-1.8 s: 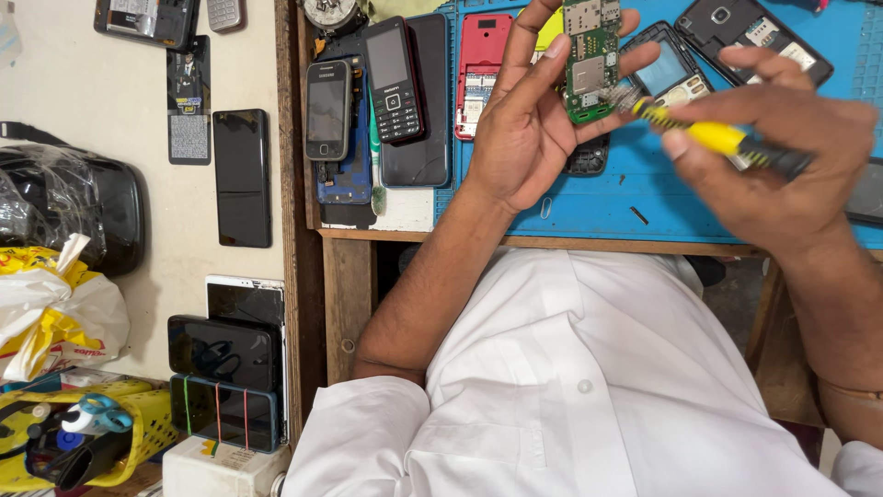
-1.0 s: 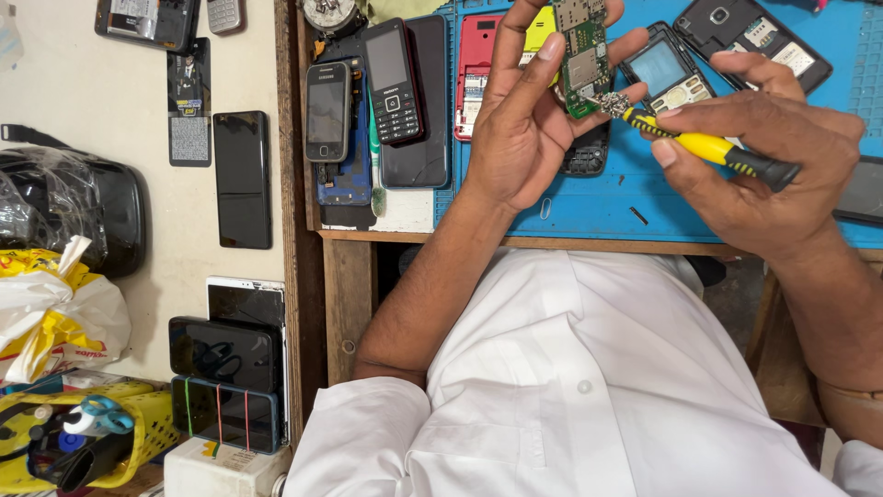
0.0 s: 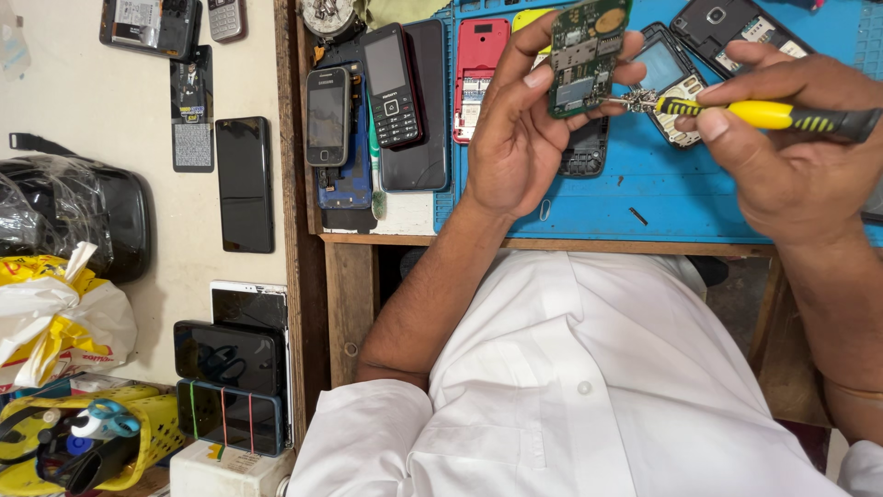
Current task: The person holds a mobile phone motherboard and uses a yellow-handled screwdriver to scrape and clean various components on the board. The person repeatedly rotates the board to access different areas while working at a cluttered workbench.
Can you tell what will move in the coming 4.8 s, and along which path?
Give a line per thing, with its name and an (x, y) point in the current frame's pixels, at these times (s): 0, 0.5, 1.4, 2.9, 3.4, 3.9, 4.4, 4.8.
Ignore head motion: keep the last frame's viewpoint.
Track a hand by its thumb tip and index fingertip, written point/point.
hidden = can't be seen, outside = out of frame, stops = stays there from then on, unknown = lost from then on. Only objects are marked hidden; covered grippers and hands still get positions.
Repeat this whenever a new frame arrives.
green phone motherboard: (588, 55) (579, 61) (546, 32) (535, 20) (534, 23) (573, 44) (595, 53) (595, 51)
yellow-handled screwdriver: (748, 113) (734, 102) (724, 102) (690, 124) (674, 143) (696, 127) (769, 81) (762, 86)
left hand: (538, 72)/(568, 36) (532, 58)/(576, 37) (507, 42)/(554, 1) (503, 37)/outside (497, 35)/outside (531, 33)/(583, 12) (557, 49)/(604, 24) (556, 42)/(602, 30)
right hand: (709, 118)/(719, 109) (694, 96)/(693, 92) (687, 101)/(691, 87) (659, 130)/(667, 114) (654, 151)/(653, 132) (666, 132)/(678, 120) (727, 84)/(738, 81) (717, 89)/(730, 79)

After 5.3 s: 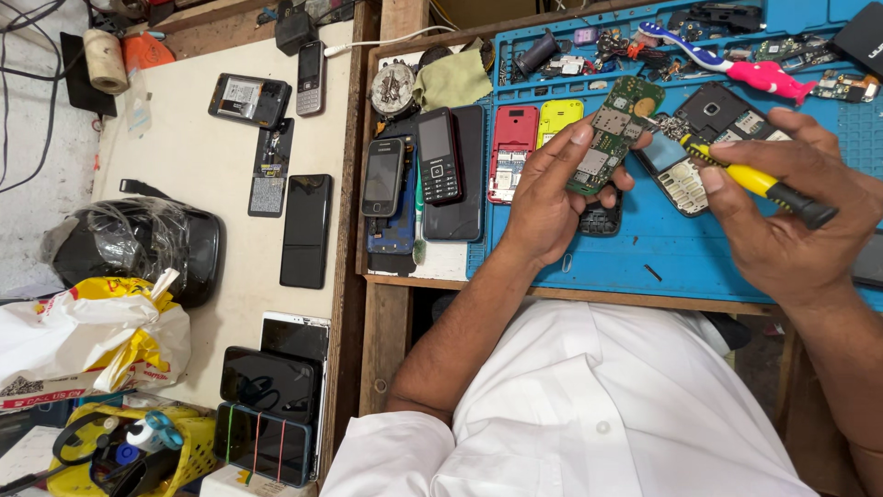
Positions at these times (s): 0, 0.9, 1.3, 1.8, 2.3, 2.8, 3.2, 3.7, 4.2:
green phone motherboard: (615, 135) (602, 131) (604, 138) (600, 140) (596, 132) (593, 130) (608, 139) (597, 131) (604, 138)
yellow-handled screwdriver: (741, 174) (677, 208) (689, 196) (680, 203) (684, 200) (686, 199) (693, 197) (669, 206) (697, 195)
left hand: (581, 131)/(619, 116) (579, 133)/(600, 94) (579, 138)/(607, 102) (574, 131)/(617, 117) (566, 128)/(605, 103) (562, 129)/(602, 103) (577, 134)/(620, 111) (571, 130)/(603, 100) (572, 134)/(614, 111)
right hand: (709, 177)/(718, 165) (653, 203)/(664, 196) (672, 197)/(685, 185) (661, 204)/(674, 191) (663, 202)/(675, 191) (669, 203)/(676, 183) (671, 197)/(679, 179) (653, 210)/(656, 186) (678, 199)/(689, 178)

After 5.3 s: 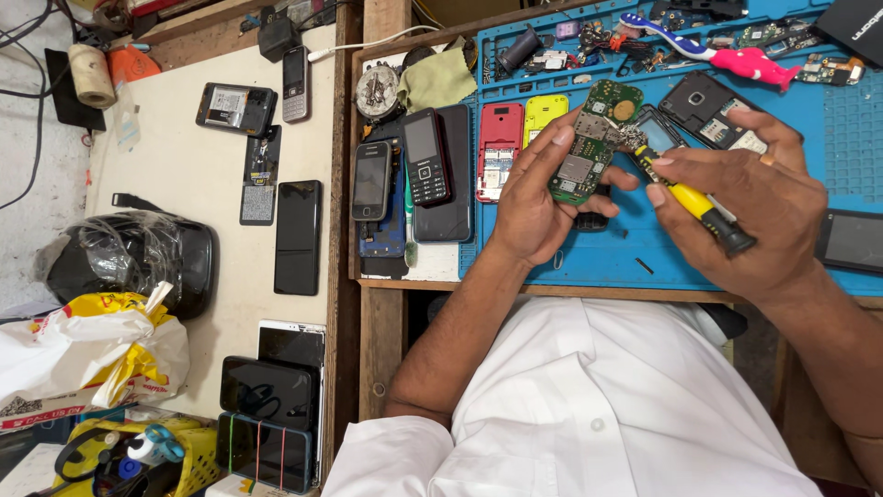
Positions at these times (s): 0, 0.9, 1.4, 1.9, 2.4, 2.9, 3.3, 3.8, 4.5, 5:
yellow-handled screwdriver: (682, 192) (689, 185) (680, 188) (686, 191) (678, 194) (698, 185) (670, 199) (661, 200) (684, 193) (709, 184)
left hand: (560, 131)/(602, 101) (567, 131)/(606, 99) (570, 132)/(604, 100) (573, 136)/(603, 101) (589, 145)/(608, 103) (593, 143)/(612, 105) (585, 141)/(604, 97) (586, 142)/(607, 97) (589, 139)/(613, 100) (578, 140)/(611, 107)
right hand: (664, 188)/(670, 173) (667, 182)/(676, 168) (658, 185)/(665, 172) (666, 186)/(668, 171) (657, 192)/(661, 175) (676, 181)/(682, 163) (651, 194)/(654, 179) (644, 195)/(648, 183) (663, 193)/(670, 177) (686, 182)/(700, 164)

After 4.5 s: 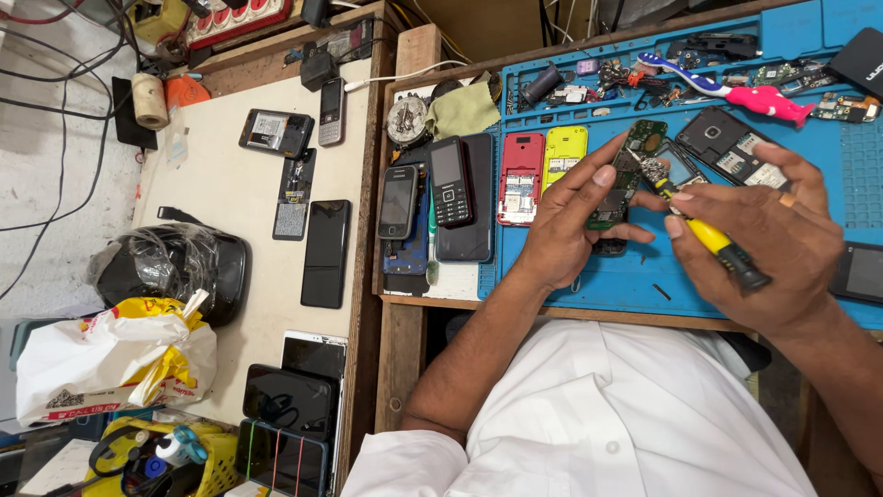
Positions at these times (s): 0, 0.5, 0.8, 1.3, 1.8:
yellow-handled screwdriver: (698, 225) (723, 217) (708, 223) (737, 215) (749, 208)
right hand: (678, 223)/(685, 209) (701, 214)/(714, 198) (686, 217)/(693, 203) (709, 215)/(719, 194) (718, 207)/(731, 187)

